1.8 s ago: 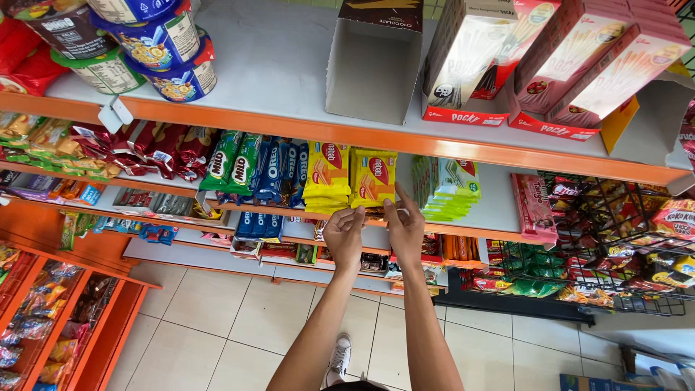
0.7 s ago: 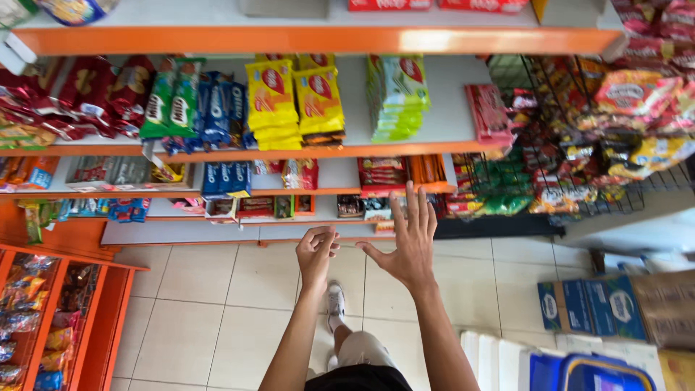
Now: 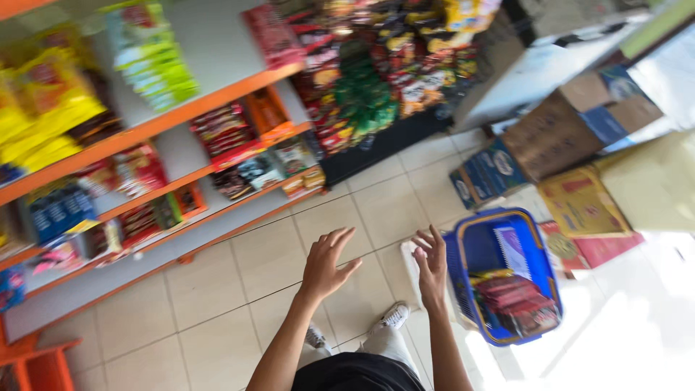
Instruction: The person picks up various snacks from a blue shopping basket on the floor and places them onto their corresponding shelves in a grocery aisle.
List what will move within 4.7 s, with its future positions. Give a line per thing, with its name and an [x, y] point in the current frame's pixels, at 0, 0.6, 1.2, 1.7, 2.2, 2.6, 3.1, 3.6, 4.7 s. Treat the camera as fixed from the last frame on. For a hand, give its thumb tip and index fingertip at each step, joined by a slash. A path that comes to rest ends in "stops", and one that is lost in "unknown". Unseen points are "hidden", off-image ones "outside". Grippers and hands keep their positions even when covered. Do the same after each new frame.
yellow Nabati wafer pack: [491, 276] [491, 276] [488, 269] [476, 277] [496, 261] [519, 240] [516, 227] [447, 203] [200, 211]
left hand: [360, 260]/[356, 229] [477, 247]/[472, 241] [474, 254]/[467, 261] [477, 266]/[473, 265] [502, 247]/[497, 249] [515, 230]/[506, 231] [511, 234]/[500, 222] [446, 219]/[433, 204] [219, 250]/[180, 224]
right hand: [418, 248]/[434, 225] [479, 263]/[488, 262] [492, 266]/[497, 259] [485, 261]/[483, 261] [506, 262]/[507, 255] [539, 238]/[536, 246] [535, 240]/[534, 235] [464, 218]/[466, 210] [216, 225]/[222, 202]

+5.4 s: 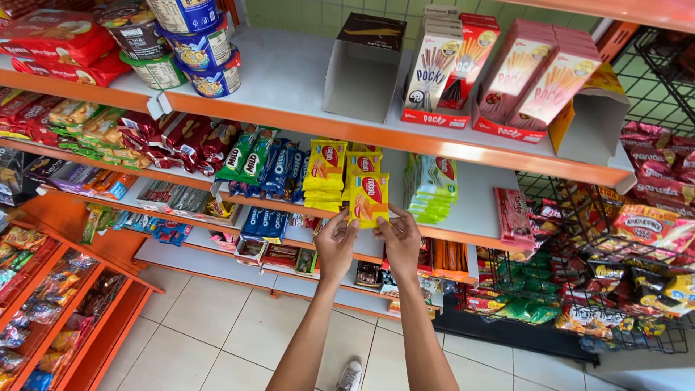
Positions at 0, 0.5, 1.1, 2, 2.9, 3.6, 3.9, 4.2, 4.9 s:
yellow Nabati wafer pack: [369, 199] [362, 175] [362, 170] [364, 164] stops
left hand: [357, 222]/[349, 209] [352, 193]/[339, 200] [353, 183]/[338, 197] [311, 172]/[309, 162] [382, 309]/[390, 308] outside outside outside outside
right hand: [381, 219]/[389, 206] [377, 190]/[381, 182] [378, 187]/[383, 176] [378, 200]/[384, 186] [495, 352]/[470, 323] outside outside outside outside

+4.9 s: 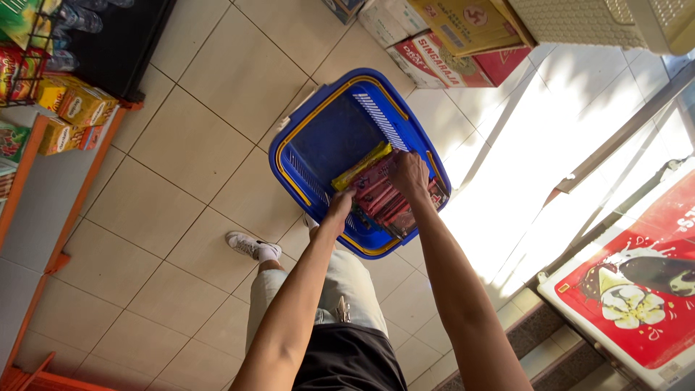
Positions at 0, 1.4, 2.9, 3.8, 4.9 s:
pink Tango wafer pack: [375, 176] [260, 213] outside outside outside
left hand: [356, 186]/[355, 184] [202, 246]/[200, 237] outside outside outside/[14, 330]
right hand: [390, 164]/[394, 165] [275, 237]/[291, 225] outside outside [57, 280]/[81, 277]

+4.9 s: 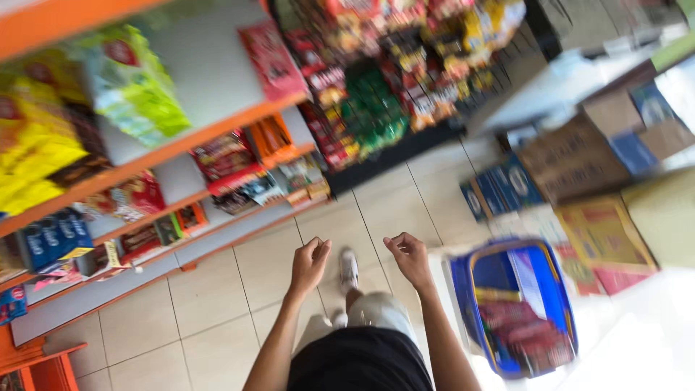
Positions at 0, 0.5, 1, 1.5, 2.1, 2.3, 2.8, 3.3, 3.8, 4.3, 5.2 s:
pink Tango wafer pack: [506, 314] [506, 314] [506, 314] [506, 314] [509, 299] [499, 297] [529, 297] [532, 275] [447, 223] [338, 194] [282, 70]
left hand: [328, 242]/[328, 255] [378, 332]/[374, 319] [455, 321]/[448, 311] [510, 300]/[502, 294] [495, 301]/[492, 291] [485, 302]/[481, 296] [532, 301]/[525, 290] [504, 265]/[505, 262] [420, 231]/[424, 222] [319, 198]/[304, 180] [295, 112]/[271, 88]
right hand: [383, 240]/[387, 246] [424, 346]/[429, 341] [474, 351]/[472, 345] [510, 315]/[508, 313] [512, 296]/[511, 297] [510, 303]/[509, 301] [532, 314]/[534, 311] [554, 280]/[554, 280] [476, 227]/[475, 218] [368, 210]/[368, 193] [306, 92]/[310, 77]

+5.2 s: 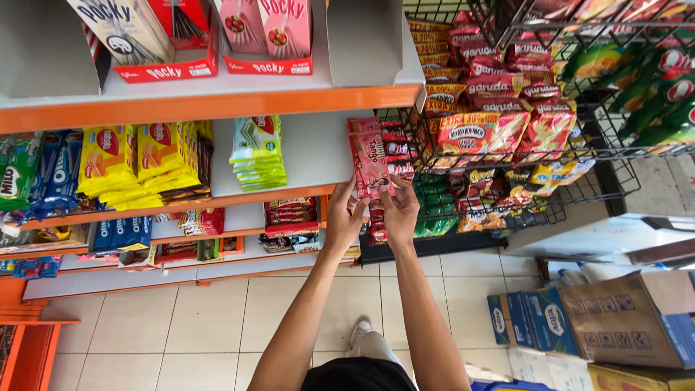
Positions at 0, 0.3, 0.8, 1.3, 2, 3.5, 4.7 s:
pink Tango wafer pack: [370, 164] [371, 149] [368, 146] [373, 154] stops
left hand: [366, 198]/[354, 172] [365, 181]/[356, 157] [363, 178]/[353, 158] [351, 245]/[359, 227] outside/[411, 389] outside outside
right hand: [382, 186]/[390, 175] [382, 174]/[386, 164] [380, 174]/[384, 160] [441, 254]/[407, 228] outside outside outside

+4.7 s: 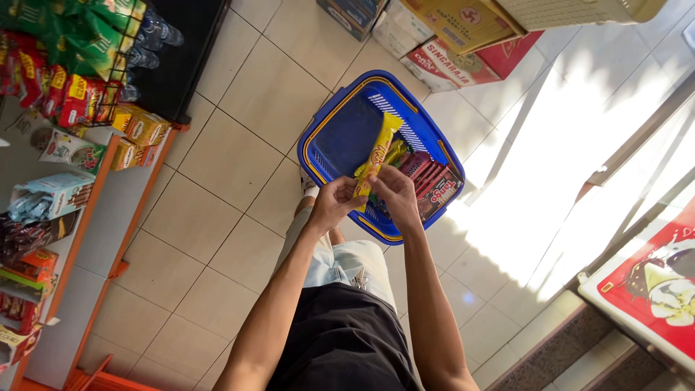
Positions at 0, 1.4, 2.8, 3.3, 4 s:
long yellow snack stick: [377, 157] outside hidden hidden hidden
left hand: [374, 201]/[366, 187] outside unknown
right hand: [364, 176]/[366, 165] outside unknown

